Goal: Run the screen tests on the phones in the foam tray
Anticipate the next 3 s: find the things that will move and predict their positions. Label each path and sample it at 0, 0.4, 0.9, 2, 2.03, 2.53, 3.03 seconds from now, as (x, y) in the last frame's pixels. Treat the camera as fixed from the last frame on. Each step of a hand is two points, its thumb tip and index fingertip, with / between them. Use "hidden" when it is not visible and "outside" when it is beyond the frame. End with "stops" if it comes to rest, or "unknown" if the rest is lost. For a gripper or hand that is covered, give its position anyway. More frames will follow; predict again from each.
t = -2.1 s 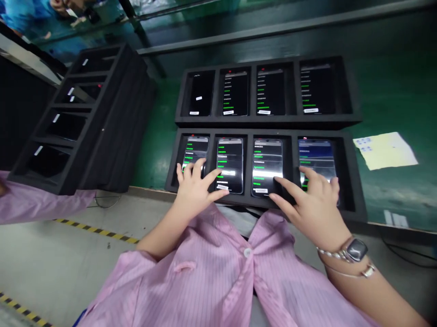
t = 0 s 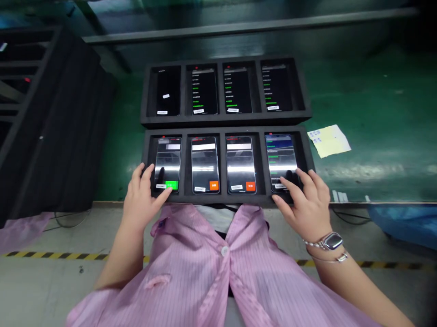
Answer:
left hand: (170, 186)/(152, 164) (172, 195)/(156, 167) (188, 128)/(182, 113) (190, 204)/(184, 183) (193, 207)/(188, 184) (200, 191)/(192, 168) (202, 189)/(194, 168)
right hand: (273, 193)/(282, 177) (291, 190)/(308, 164) (266, 125)/(268, 133) (267, 202)/(265, 186) (262, 203)/(261, 186) (241, 183)/(247, 164) (251, 189)/(259, 163)

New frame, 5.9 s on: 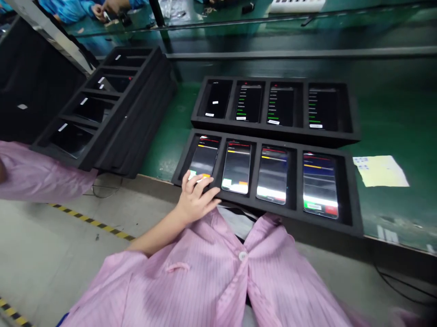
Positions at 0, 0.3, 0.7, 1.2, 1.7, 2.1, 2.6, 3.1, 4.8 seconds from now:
left hand: (221, 198)/(218, 190) (232, 208)/(227, 185) (197, 193)/(191, 174) (201, 197)/(194, 172) (236, 188)/(231, 168) (213, 173)/(205, 159) (202, 171)/(197, 159) (203, 171)/(194, 155) unknown

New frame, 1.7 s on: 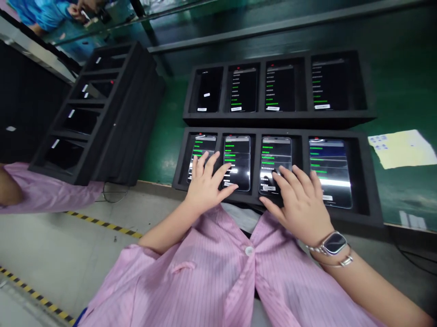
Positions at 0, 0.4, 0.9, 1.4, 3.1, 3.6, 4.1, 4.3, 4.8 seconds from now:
smartphone with barcode label: (237, 163) (237, 163) (237, 163) (237, 163) (228, 159) (237, 162) (233, 164) stops
smartphone with barcode label: (276, 165) (276, 165) (276, 165) (276, 165) (278, 166) (315, 173) (272, 168) stops
left hand: (236, 185)/(230, 165) (211, 173)/(200, 159) (200, 171)/(194, 159) (200, 171)/(190, 155) unknown
right hand: (262, 195)/(272, 173) (261, 194)/(270, 171) (312, 197)/(334, 175) (313, 198)/(331, 181) (365, 207)/(374, 190) unknown

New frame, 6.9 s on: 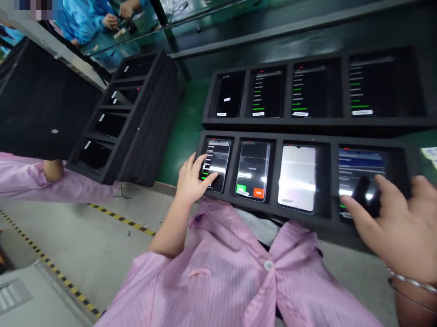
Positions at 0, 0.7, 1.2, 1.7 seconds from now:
left hand: (215, 172)/(206, 156) (228, 186)/(220, 165) (258, 204)/(256, 186) (259, 204)/(259, 183)
right hand: (353, 200)/(391, 174) (357, 220)/(401, 198) (301, 220)/(316, 196) (312, 225)/(340, 192)

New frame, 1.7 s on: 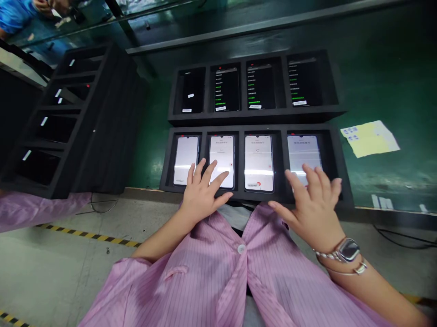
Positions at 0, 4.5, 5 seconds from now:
black foam tray with four slots: hidden (208, 165) (249, 158)
smartphone with exposed back: hidden (135, 150) (183, 154)
smartphone with two white stickers: hidden (187, 157) (228, 155)
left hand: (230, 192)/(227, 172) (96, 181)/(124, 169) (165, 175)/(170, 164)

